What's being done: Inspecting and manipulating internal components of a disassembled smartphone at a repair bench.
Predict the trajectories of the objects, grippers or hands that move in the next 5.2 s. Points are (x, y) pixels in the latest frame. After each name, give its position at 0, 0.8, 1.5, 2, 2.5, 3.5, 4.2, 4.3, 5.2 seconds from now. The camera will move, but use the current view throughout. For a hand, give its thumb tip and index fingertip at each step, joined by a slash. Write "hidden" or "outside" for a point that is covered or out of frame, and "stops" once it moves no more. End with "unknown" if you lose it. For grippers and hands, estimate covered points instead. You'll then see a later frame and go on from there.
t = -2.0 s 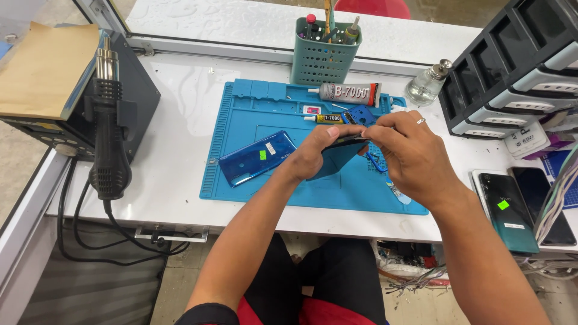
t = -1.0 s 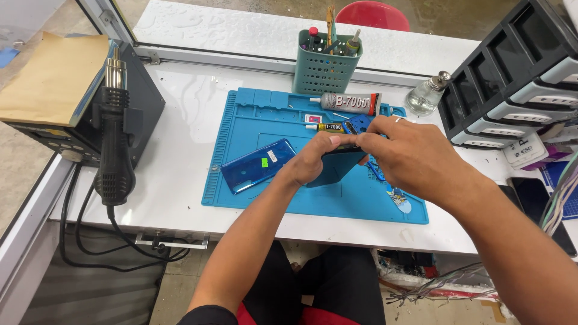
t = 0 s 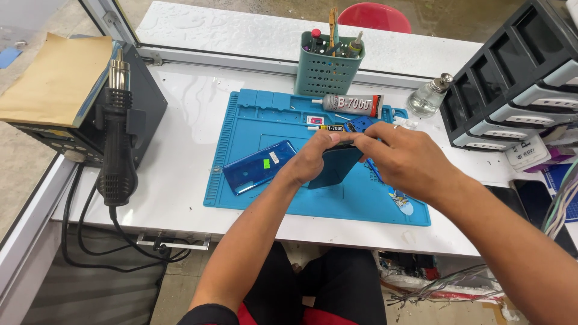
dark smartphone body: (335, 166) (339, 168) (335, 167) (338, 169) (343, 171) (346, 173) (345, 172) (347, 173) (342, 170)
left hand: (338, 136)/(372, 139) (341, 145)/(376, 150) (336, 139)/(367, 133) (343, 144)/(376, 152) (346, 148)/(378, 160) (356, 151)/(378, 167) (357, 150)/(381, 162) (358, 154)/(383, 169) (346, 145)/(373, 154)
right hand: (372, 145)/(357, 144) (372, 147)/(363, 149) (365, 149)/(360, 148) (371, 152)/(362, 153) (370, 151)/(360, 152) (376, 165)/(366, 164) (384, 168)/(380, 163) (386, 166)/(381, 167) (376, 158)/(371, 158)

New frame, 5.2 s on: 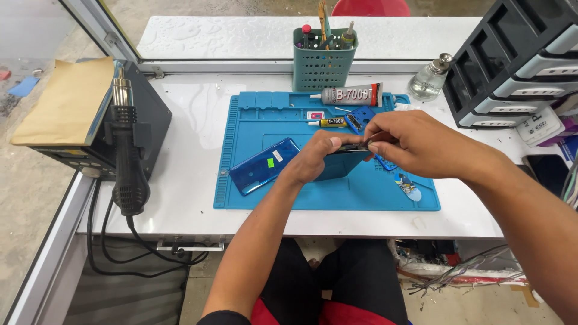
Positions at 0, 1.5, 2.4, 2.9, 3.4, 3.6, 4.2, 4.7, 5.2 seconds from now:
dark smartphone body: (341, 162) (357, 152) (355, 149) (359, 142) (355, 148) (354, 148) (353, 148) (355, 150) (358, 151)
small orange blade tool: hidden (382, 138) (381, 139) (381, 143) (381, 148) (379, 148) (377, 150) stops
left hand: (342, 138)/(371, 144) (369, 155)/(369, 127) (365, 146)/(362, 132) (362, 139)/(363, 134) (373, 141)/(361, 138) (373, 140)/(359, 140) (367, 138)/(358, 140) (366, 140)/(361, 143) (369, 140)/(364, 141)
right hand: (374, 147)/(370, 148) (373, 143)/(369, 134) (373, 143)/(371, 132) (370, 147)/(372, 135) (371, 148)/(372, 140) (370, 151)/(371, 143) (366, 150)/(368, 146) (365, 150)/(368, 151) (363, 153)/(366, 154)

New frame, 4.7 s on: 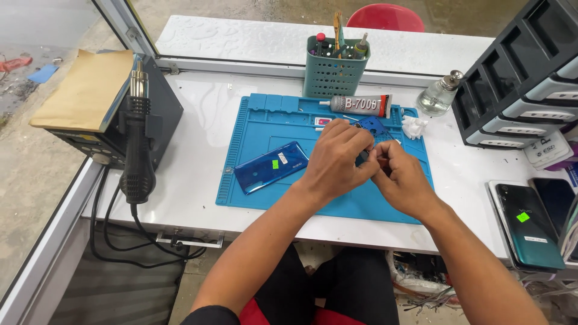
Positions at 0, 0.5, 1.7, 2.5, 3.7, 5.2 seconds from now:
dark smartphone body: (360, 159) (363, 159) (351, 178) hidden (354, 170) (352, 170)
small orange blade tool: (383, 163) (382, 164) hidden hidden (424, 160) (424, 160)
blue patterned pry pick: (417, 207) (417, 207) (417, 207) (417, 207) (410, 193) (364, 173)
left hand: (373, 150)/(367, 152) (375, 150)/(370, 150) (374, 153)/(371, 141) (376, 149)/(372, 140) (350, 149)/(369, 145) (351, 155)/(363, 147)
right hand: (371, 160)/(374, 161) (368, 162)/(372, 164) (370, 157)/(372, 172) (367, 158)/(372, 173) (407, 203)/(415, 193) (363, 172)/(365, 180)

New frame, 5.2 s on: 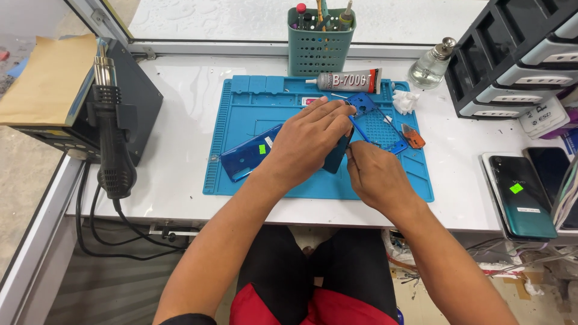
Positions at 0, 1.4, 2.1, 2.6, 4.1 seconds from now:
blue patterned pry pick: (350, 153) (350, 180) hidden hidden hidden
left hand: (337, 136)/(348, 126) (357, 134)/(354, 132) (358, 133)/(351, 132) (361, 135)/(350, 134) (351, 148)/(341, 145)
right hand: (350, 153)/(353, 160) (347, 166)/(353, 185) (344, 173)/(351, 187) (346, 175)/(352, 188) (345, 170)/(353, 184)

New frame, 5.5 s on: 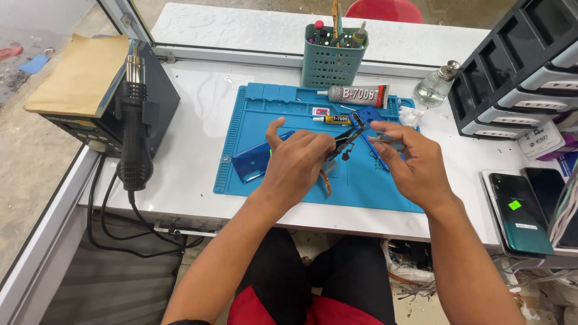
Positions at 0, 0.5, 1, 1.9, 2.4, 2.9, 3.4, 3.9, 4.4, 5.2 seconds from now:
dark smartphone body: (336, 146) (336, 143) (346, 152) (346, 172) (350, 172) (353, 169) (347, 162) (347, 162) (347, 158) (335, 142)
blue patterned pry pick: (387, 140) (375, 136) (372, 151) (368, 179) (369, 183) (367, 181) (366, 179) (365, 177) (370, 173) (363, 159)
left hand: (323, 154)/(331, 150) (312, 142)/(326, 133) (362, 160)/(339, 140) (364, 180)/(351, 166) (364, 179)/(354, 163) (367, 173)/(352, 163) (362, 168)/(348, 153) (367, 175)/(345, 153) (370, 173)/(342, 146) (354, 159)/(327, 128)
right hand: (377, 143)/(378, 145) (363, 135)/(364, 135) (364, 153)/(364, 154) (368, 185)/(371, 193) (372, 186)/(379, 195) (370, 177)/(378, 191) (367, 175)/(379, 193) (367, 177)/(379, 197) (371, 172)/(383, 194) (357, 156)/(360, 168)

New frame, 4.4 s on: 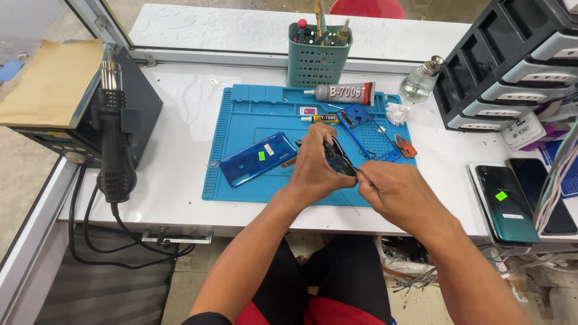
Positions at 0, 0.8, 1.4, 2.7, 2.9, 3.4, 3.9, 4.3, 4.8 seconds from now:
dark smartphone body: (335, 158) (323, 142) (324, 148) (326, 140) (331, 138) (340, 138) (342, 140) (341, 143) (333, 148)
blue patterned pry pick: (359, 172) (351, 158) (349, 161) (351, 158) (356, 162) (350, 169) (350, 171) (346, 172) (344, 171)
left hand: (359, 172)/(329, 147) (343, 158)/(314, 128) (329, 122)/(317, 124) (340, 125)/(333, 129) (344, 126)/(338, 130) (348, 126)/(339, 130) (349, 125)/(344, 131) (344, 128)/(340, 133) (334, 127)/(332, 134)
right hand: (360, 171)/(373, 193) (345, 156)/(349, 168) (345, 157)/(344, 164) (347, 153)/(348, 162) (353, 155)/(350, 163) (347, 163)/(344, 168) (346, 165)/(343, 170) (344, 167)/(342, 174) (342, 165)/(339, 175)

